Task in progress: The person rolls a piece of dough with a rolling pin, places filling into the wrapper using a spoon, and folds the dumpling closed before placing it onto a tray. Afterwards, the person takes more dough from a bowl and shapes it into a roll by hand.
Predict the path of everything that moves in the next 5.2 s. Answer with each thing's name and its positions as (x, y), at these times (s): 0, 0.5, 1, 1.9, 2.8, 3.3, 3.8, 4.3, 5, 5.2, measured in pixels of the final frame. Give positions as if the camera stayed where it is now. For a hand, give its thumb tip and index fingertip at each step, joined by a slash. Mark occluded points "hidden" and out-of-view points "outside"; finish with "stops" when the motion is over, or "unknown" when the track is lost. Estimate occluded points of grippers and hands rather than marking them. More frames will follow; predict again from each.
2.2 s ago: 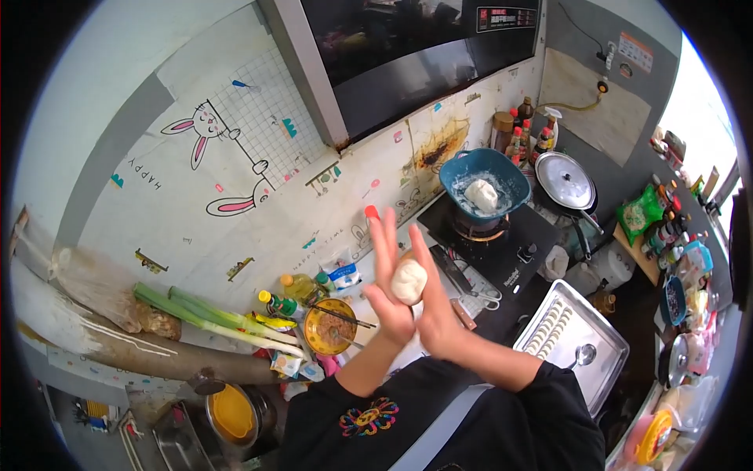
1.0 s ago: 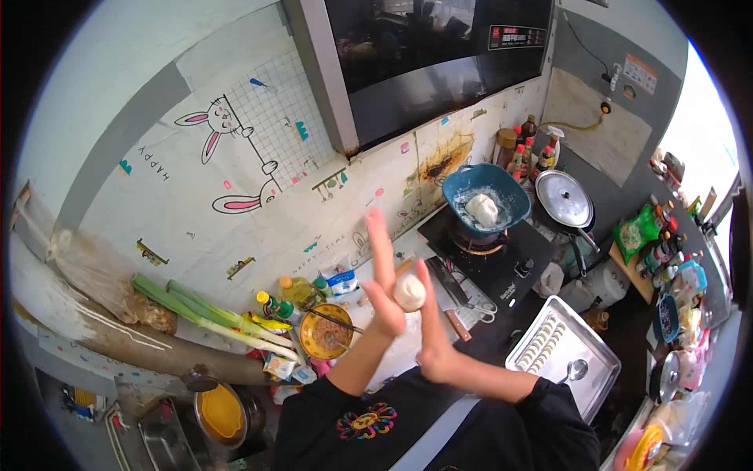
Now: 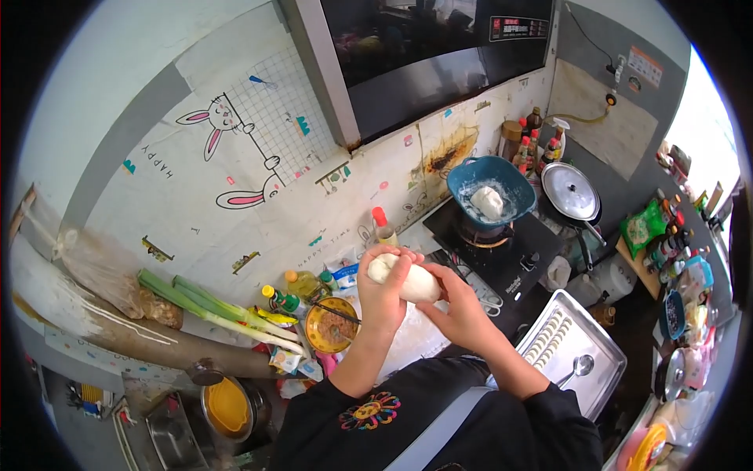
piece of white dough: (406, 279) (406, 283) (435, 273) (412, 286) (431, 288) (432, 284) (426, 274) (402, 277) (435, 274) (435, 272)
left hand: (410, 262)/(398, 252) (413, 257)/(406, 259) (394, 250)/(409, 226) (361, 264)/(379, 205) (390, 299)/(409, 233) (390, 293)/(415, 233) (413, 263)/(418, 245) (365, 239)/(378, 241) (407, 265)/(421, 217) (399, 281)/(408, 219)
right hand: (416, 311)/(422, 263) (405, 307)/(409, 279) (422, 284)/(426, 245) (425, 303)/(423, 235) (443, 251)/(436, 203) (458, 238)/(440, 199) (484, 214)/(457, 190) (414, 304)/(425, 271) (425, 270)/(431, 217) (438, 265)/(433, 205)

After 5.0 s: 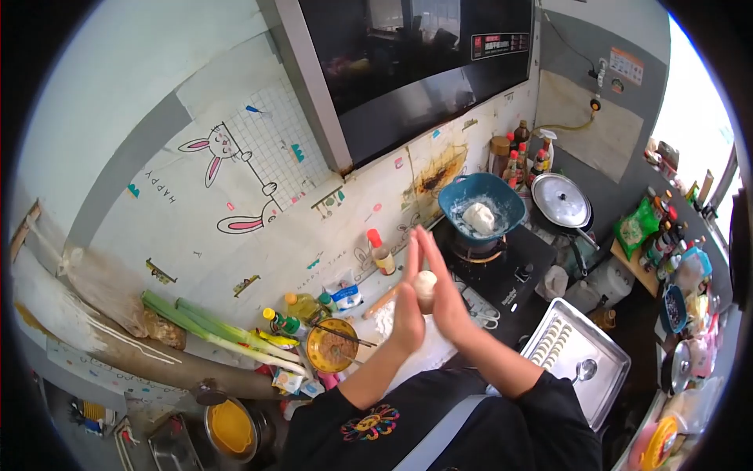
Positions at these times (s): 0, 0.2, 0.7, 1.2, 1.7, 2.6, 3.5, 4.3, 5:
piece of white dough: (425, 287) (424, 285) (407, 297) (403, 301) (390, 290) (399, 300) (410, 302) (386, 291) (392, 299)
left hand: (398, 280)/(410, 235) (390, 294)/(397, 237) (365, 302)/(389, 236) (370, 309)/(390, 243) (376, 264)/(383, 262) (385, 266)/(399, 284) (372, 292)/(395, 241) (337, 269)/(363, 263) (367, 294)/(378, 258)
right hand: (416, 284)/(419, 235) (426, 278)/(419, 223) (408, 308)/(403, 241) (411, 299)/(412, 232) (402, 306)/(405, 254) (402, 324)/(396, 310) (414, 310)/(414, 242) (405, 300)/(403, 260) (399, 287)/(400, 251)

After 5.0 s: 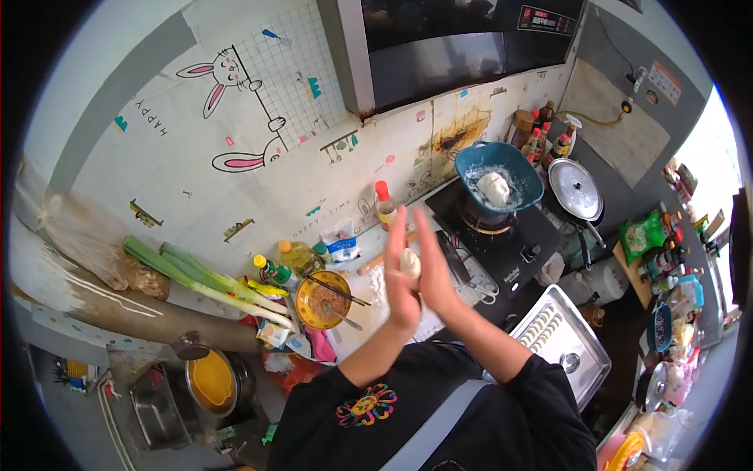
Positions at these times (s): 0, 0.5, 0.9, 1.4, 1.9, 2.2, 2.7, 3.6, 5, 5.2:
piece of white dough: (409, 265) (407, 275) (412, 281) (414, 285) (437, 277) (449, 293) (446, 307) (459, 276) (437, 314) (430, 307)
left hand: (385, 258)/(397, 215) (370, 263)/(395, 234) (380, 281)/(404, 254) (376, 268)/(414, 250) (441, 308)/(439, 287) (457, 316)/(452, 318) (444, 315)/(451, 327) (455, 305)/(457, 301) (424, 332)/(415, 321) (411, 321)/(408, 313)
right hand: (419, 253)/(423, 212) (420, 264)/(415, 231) (410, 246)/(419, 218) (428, 243)/(408, 241) (438, 255)/(442, 244) (469, 230)/(455, 255) (466, 238)/(455, 248) (492, 230)/(476, 245) (464, 321)/(463, 304) (458, 313)/(451, 301)

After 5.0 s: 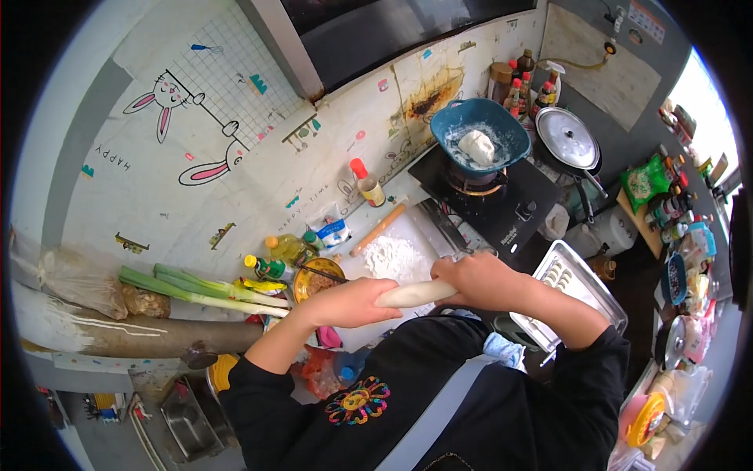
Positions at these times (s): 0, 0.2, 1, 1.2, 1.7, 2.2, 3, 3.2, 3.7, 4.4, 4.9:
piece of white dough: (414, 294) (410, 287) (431, 269) (420, 259) (420, 269) (375, 257) (384, 272) (407, 287) (405, 269) hidden hidden
left hand: (401, 317)/(393, 304) (391, 305)/(389, 295) (437, 286)/(436, 289) (424, 281)/(425, 285) (426, 306)/(424, 271) (388, 257)/(383, 243) (355, 256)/(370, 256) (388, 279)/(388, 277) (401, 274)/(392, 258) (397, 261)/(386, 249) (405, 282)/(394, 268)
right hand: (446, 299)/(443, 280) (439, 290)/(431, 278) (438, 204)/(431, 225) (430, 199)/(413, 203) (433, 233)/(408, 250) (382, 301)/(382, 275) (407, 296)/(407, 295) (430, 290)/(426, 281) (410, 259)/(407, 244) (395, 249)/(396, 231) (400, 269)/(404, 249)

